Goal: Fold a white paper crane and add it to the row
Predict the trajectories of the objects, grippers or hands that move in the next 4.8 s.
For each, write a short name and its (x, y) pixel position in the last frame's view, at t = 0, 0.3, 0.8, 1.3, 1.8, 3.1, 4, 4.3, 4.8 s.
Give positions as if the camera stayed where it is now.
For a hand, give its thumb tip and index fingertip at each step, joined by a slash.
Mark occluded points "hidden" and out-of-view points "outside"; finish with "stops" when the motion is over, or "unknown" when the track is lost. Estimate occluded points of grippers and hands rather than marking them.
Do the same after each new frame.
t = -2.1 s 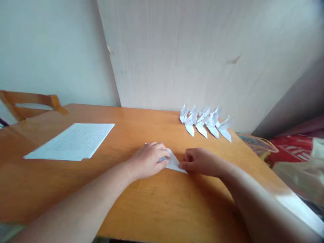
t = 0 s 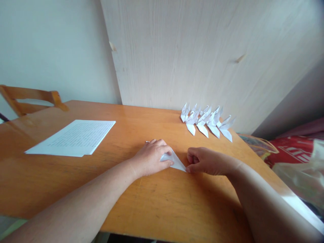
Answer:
left hand: (172, 163)/(171, 157) (163, 154)/(172, 156) (160, 161)/(172, 158) stops
right hand: (190, 172)/(193, 166) (191, 166)/(195, 165) (176, 162)/(178, 163) (170, 164)/(175, 163) (164, 167)/(173, 164) (187, 171)/(191, 169) (192, 173)/(194, 170) stops

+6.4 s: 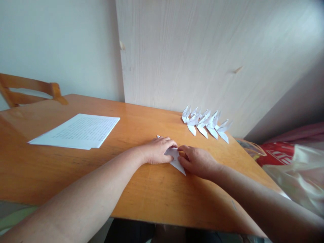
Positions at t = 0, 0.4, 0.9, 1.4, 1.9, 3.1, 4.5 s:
right hand: (181, 157)/(179, 154) (181, 158)/(182, 158) (184, 161)/(184, 163) (189, 167)/(184, 168) (192, 176)/(188, 177) (197, 187)/(188, 182) (190, 141)/(187, 139)

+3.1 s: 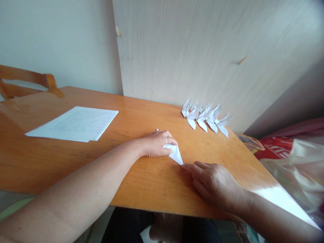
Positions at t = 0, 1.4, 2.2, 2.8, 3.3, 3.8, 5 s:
white folded origami paper: (173, 151) (172, 149) (176, 131) (177, 147) (180, 153) (182, 153) (184, 154)
left hand: (171, 151)/(177, 147) (167, 152)/(175, 146) (175, 122)/(180, 126) (179, 130)/(178, 133) (175, 128)/(173, 130) (170, 125)/(168, 127) (167, 124)/(167, 129)
right hand: (195, 178)/(186, 174) (189, 135)/(186, 132) (184, 133)/(182, 124) (178, 140)/(175, 143) (178, 146)/(175, 148) (179, 147)/(175, 148) (180, 149)/(176, 151)

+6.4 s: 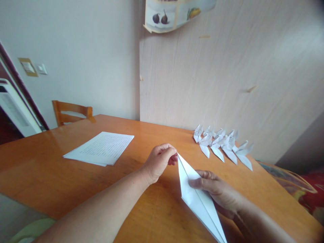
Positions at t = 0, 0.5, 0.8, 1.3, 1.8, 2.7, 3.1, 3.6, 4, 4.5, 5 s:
white folded origami paper: (196, 192) (194, 190) (195, 176) (194, 179) (198, 190) (191, 190) (192, 192) (192, 194) (192, 193) (193, 190) (190, 189)
left hand: (176, 151)/(176, 157) (181, 151)/(178, 159) (191, 162)/(188, 169) (191, 173)/(185, 174) (193, 182)/(189, 181) (177, 179)/(187, 185) (186, 189)/(189, 188) (188, 199)/(189, 188) (190, 213)/(189, 189) (189, 208)/(192, 193) (176, 177)/(184, 182)
right hand: (192, 184)/(187, 186) (192, 181)/(187, 182) (195, 168)/(189, 168) (200, 162)/(196, 165) (206, 157)/(206, 161) (209, 156)/(204, 160) (200, 169)/(198, 168) (198, 177)/(193, 176) (202, 177)/(192, 168) (203, 176)/(197, 173) (200, 190)/(201, 187)

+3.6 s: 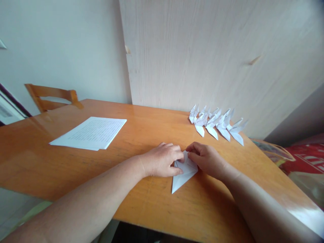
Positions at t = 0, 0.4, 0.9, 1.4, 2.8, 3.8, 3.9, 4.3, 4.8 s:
left hand: (182, 174)/(183, 165) (182, 185)/(183, 165) (182, 181)/(185, 169) (170, 156)/(178, 160) (172, 166)/(180, 164) (184, 173)/(183, 167) (181, 173)/(183, 166) (179, 173)/(182, 167) (178, 172)/(182, 166)
right hand: (191, 155)/(187, 154) (195, 154)/(185, 147) (197, 154)/(191, 152) (193, 166)/(194, 163) (199, 158)/(192, 158) (206, 173)/(193, 164) (205, 173)/(194, 164) (205, 176)/(195, 167) (205, 176)/(194, 167)

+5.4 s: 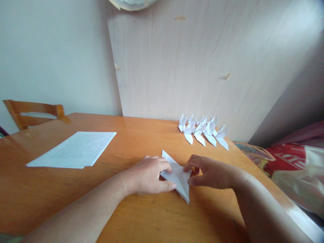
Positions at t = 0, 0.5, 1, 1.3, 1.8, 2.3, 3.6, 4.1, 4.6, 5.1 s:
left hand: (175, 187)/(171, 178) (173, 187)/(172, 172) (163, 171)/(168, 172) (164, 169)/(171, 172) (161, 168)/(170, 164) (162, 168)/(173, 158) (163, 171)/(166, 173) (167, 170)/(168, 165) (166, 172)/(169, 166) (165, 174)/(168, 170)
right hand: (193, 182)/(185, 174) (186, 168)/(187, 173) (187, 170)/(185, 169) (183, 171)/(181, 171) (181, 170)/(183, 175) (179, 169)/(181, 172) (175, 167)/(178, 173) (174, 162)/(178, 173) (176, 166)/(176, 169) (176, 159)/(175, 162)

